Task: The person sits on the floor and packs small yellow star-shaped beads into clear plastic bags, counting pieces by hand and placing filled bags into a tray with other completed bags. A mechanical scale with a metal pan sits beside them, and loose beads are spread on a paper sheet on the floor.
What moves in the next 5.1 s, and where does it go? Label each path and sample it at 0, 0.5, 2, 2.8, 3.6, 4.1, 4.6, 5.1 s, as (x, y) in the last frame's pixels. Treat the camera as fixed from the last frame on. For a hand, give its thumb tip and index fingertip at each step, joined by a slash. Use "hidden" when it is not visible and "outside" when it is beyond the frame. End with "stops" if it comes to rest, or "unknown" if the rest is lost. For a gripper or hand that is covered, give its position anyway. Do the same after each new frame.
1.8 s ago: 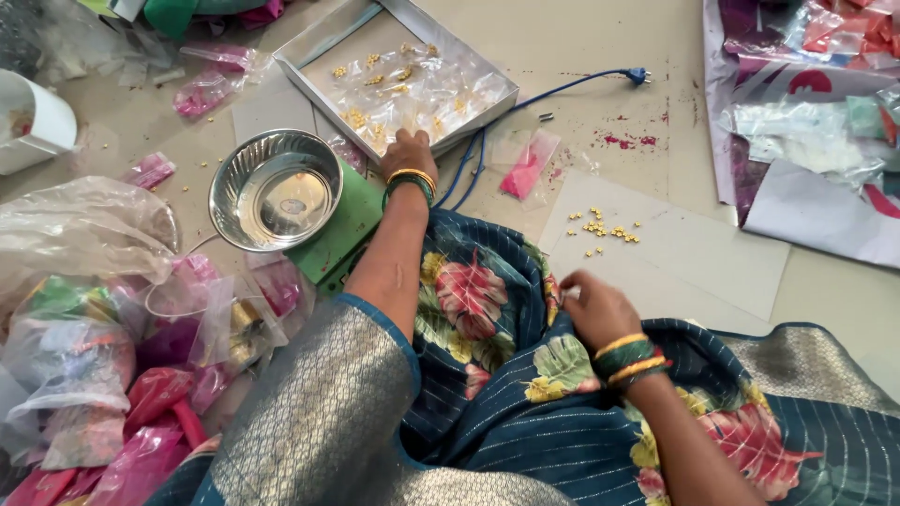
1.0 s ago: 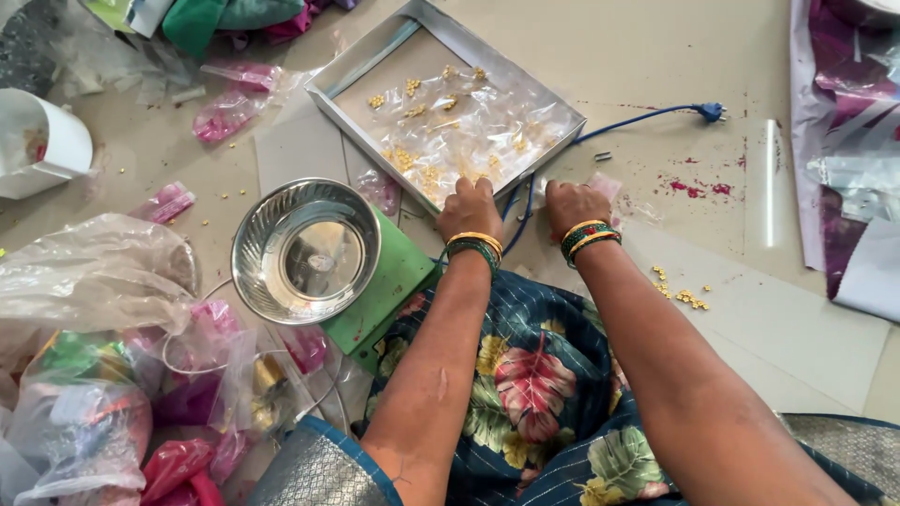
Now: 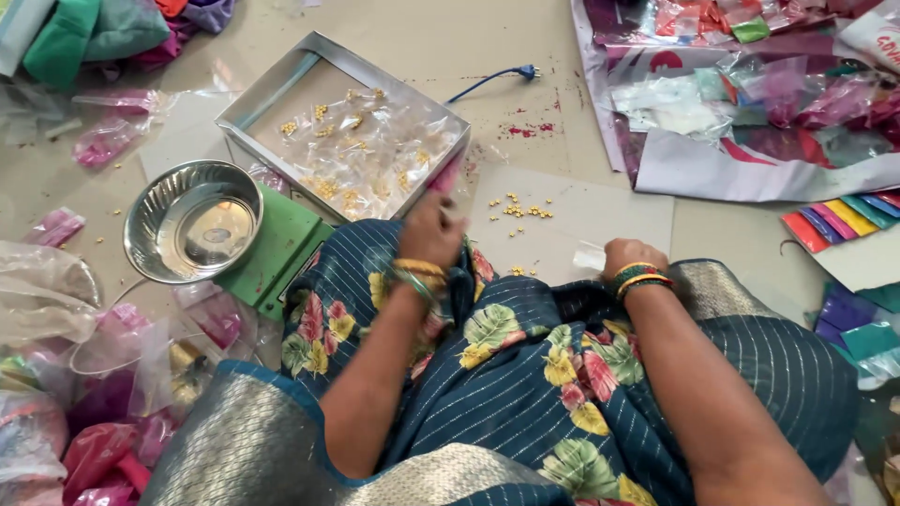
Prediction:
small clear plastic bag: (588, 256) (595, 244) (537, 263) (512, 260) (532, 266) stops
left hand: (464, 220)/(448, 205) (556, 335)/(537, 339) (536, 263)/(535, 256) (515, 262)/(514, 258) (536, 302)/(558, 256) (535, 297)/(557, 259) (532, 290)/(554, 244) (533, 291)/(554, 248)
right hand: (614, 267)/(620, 258) (618, 238)/(617, 241) (539, 248)/(540, 272) (535, 285)/(533, 281) (537, 284)/(521, 276) (578, 253)/(565, 238) (571, 251)/(568, 222) (550, 248)/(540, 233)

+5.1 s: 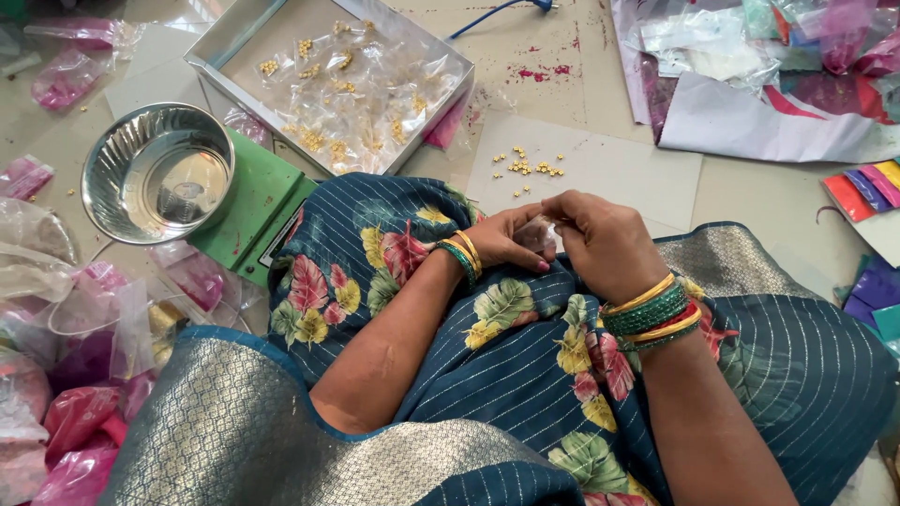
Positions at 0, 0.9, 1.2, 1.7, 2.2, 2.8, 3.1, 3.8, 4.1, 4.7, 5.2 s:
small clear plastic bag: (537, 236) (508, 202) (511, 205) (515, 201) (512, 202) (512, 201) (516, 202) (524, 213) (518, 205) (508, 197) (510, 198)
left hand: (543, 267)/(568, 218) (523, 218)/(520, 177) (527, 223)/(525, 182) (532, 222)/(531, 184) (530, 221)/(527, 185) (529, 219)/(526, 184) (530, 225)/(533, 183) (535, 236)/(544, 197) (533, 229)/(539, 192) (528, 213)/(521, 180) (529, 215)/(523, 183)
right hand: (564, 223)/(552, 204) (528, 259)/(502, 241) (523, 257)/(524, 252) (535, 238)/(533, 229) (592, 203)/(593, 190) (542, 256)/(556, 242) (537, 250)/(545, 241) (559, 193)/(546, 188) (582, 186)/(573, 180) (546, 248)/(549, 239) (532, 248)/(522, 243)

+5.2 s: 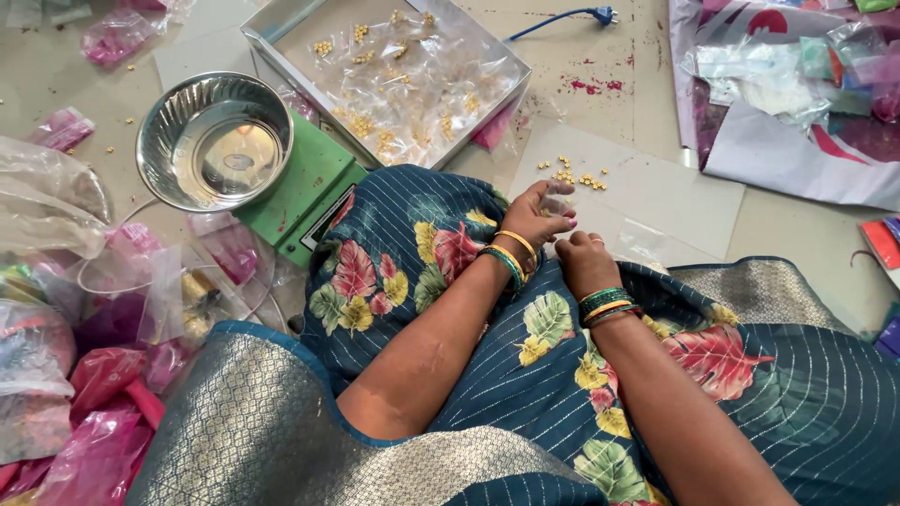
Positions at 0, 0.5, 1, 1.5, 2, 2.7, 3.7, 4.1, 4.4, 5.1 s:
small clear plastic bag: (557, 204) (559, 209) (557, 212) (557, 210) (563, 212) (563, 214) (567, 217) (572, 224) (569, 224) (585, 224)
left hand: (574, 223)/(572, 190) (574, 225)/(572, 195) (574, 230)/(574, 198) (574, 229)/(572, 199) (580, 230)/(577, 200) (580, 230)/(578, 203) (583, 235)/(584, 202) (582, 244)/(592, 213) (582, 247)/(593, 216) (577, 227)/(590, 222)
right hand: (568, 255)/(559, 250) (564, 253)/(564, 249) (559, 252)/(554, 236) (635, 221)/(638, 215) (577, 270)/(595, 261) (580, 244)/(585, 243) (575, 260)/(585, 256) (631, 226)/(629, 217) (606, 213)/(594, 203) (599, 222)/(604, 223)

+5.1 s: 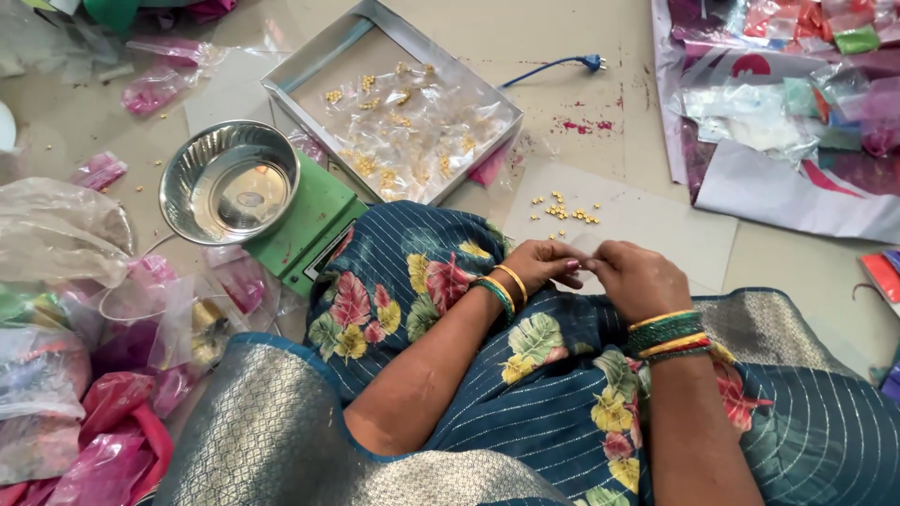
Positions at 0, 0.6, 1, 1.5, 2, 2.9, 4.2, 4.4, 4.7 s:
small clear plastic bag: (581, 261) (493, 161) (321, 92) (328, 96) (335, 100) stops
small clear plastic bag: (642, 281) (642, 281) (642, 281) (632, 289) (605, 271) (603, 258) (597, 262) (579, 262) (567, 258)
left hand: (574, 264)/(587, 260) (501, 168)/(501, 160) (331, 84)/(329, 88) (369, 96)/(343, 72) (588, 253)/(575, 238) (607, 256)/(586, 256) (593, 250)/(594, 248) (588, 281)/(613, 217) (587, 280)/(597, 251)
right hand: (592, 260)/(597, 261) (579, 281)/(577, 259) (558, 337)/(552, 334) (640, 284)/(666, 270) (621, 265)/(634, 262) (610, 254)/(602, 229) (591, 294)/(589, 269) (595, 304)/(576, 250) (583, 272)/(568, 250)

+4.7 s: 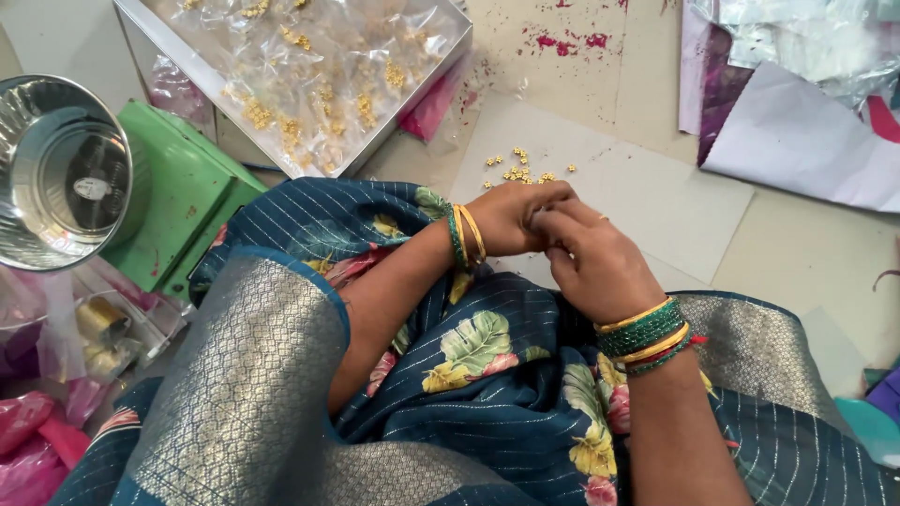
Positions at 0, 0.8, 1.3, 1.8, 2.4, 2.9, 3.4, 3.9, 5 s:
small clear plastic bag: (536, 218) (489, 125) (501, 126) (502, 122) (518, 125) (517, 130) (517, 129) (521, 133) (510, 128)
bunch of small yellow beads: (520, 174) (520, 174) (529, 154) (576, 190) (640, 239) (557, 206) stops
left hand: (557, 250)/(571, 214) (533, 136)/(516, 109) (531, 126)/(512, 106) (532, 121)/(513, 105) (549, 129)/(532, 113) (543, 136)/(530, 119) (538, 134)/(524, 117) (544, 140)/(531, 122) (536, 130)/(521, 116)
right hand: (551, 252)/(533, 226) (545, 228)/(569, 174) (514, 190)/(527, 147) (535, 176)/(538, 171) (662, 188)/(647, 210) (622, 172)/(555, 176) (631, 161)/(547, 166) (602, 164)/(540, 166) (573, 212)/(578, 201)

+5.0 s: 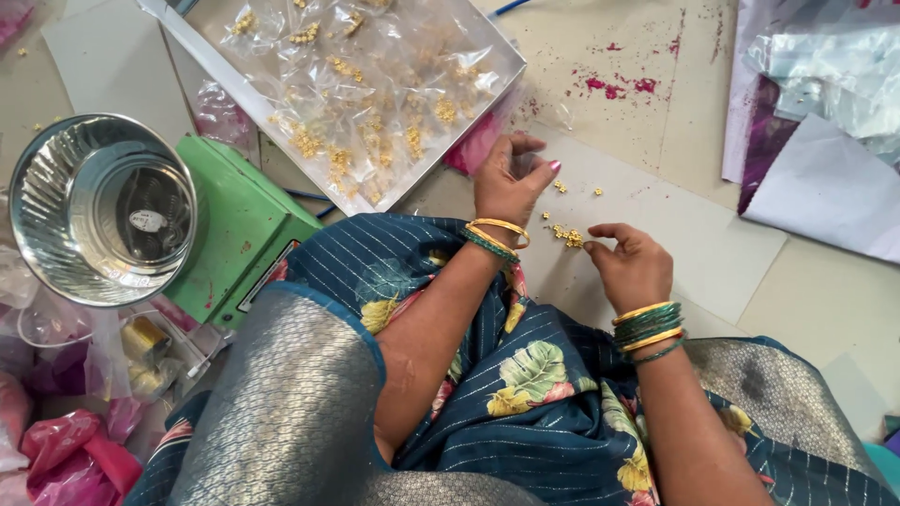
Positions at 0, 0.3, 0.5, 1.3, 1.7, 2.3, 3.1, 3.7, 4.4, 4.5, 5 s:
steel scale pan: (103, 209) (103, 209) (103, 209) (103, 209) (103, 209) (103, 209) (103, 209) (103, 209) (56, 192) (34, 198) (40, 196)
small clear plastic bag: (529, 162) (520, 162) (521, 165) (574, 223) (573, 229) (580, 242) (566, 237) (455, 150) (156, 36) (198, 55) (198, 55)
bunch of small yellow beads: (570, 236) (570, 236) (570, 236) (608, 238) (630, 239) (584, 238) hidden hidden hidden hidden hidden
left hand: (555, 163)/(540, 147) (556, 165)/(540, 149) (558, 168)/(544, 153) (593, 244)/(604, 204) (589, 259)/(599, 211) (590, 279)/(611, 227) (567, 245)/(594, 202) (498, 150)/(495, 140) (247, 47)/(234, 34) (279, 2)/outside (536, 107)/(533, 76)
right hand: (587, 247)/(593, 235) (596, 236)/(596, 228) (598, 245)/(603, 240) (574, 247)/(584, 231) (607, 241)/(611, 235) (610, 242)/(593, 228) (584, 240)/(591, 198) (585, 313)/(581, 263) (560, 317)/(557, 296) (558, 314)/(555, 293) (558, 302)/(553, 283)

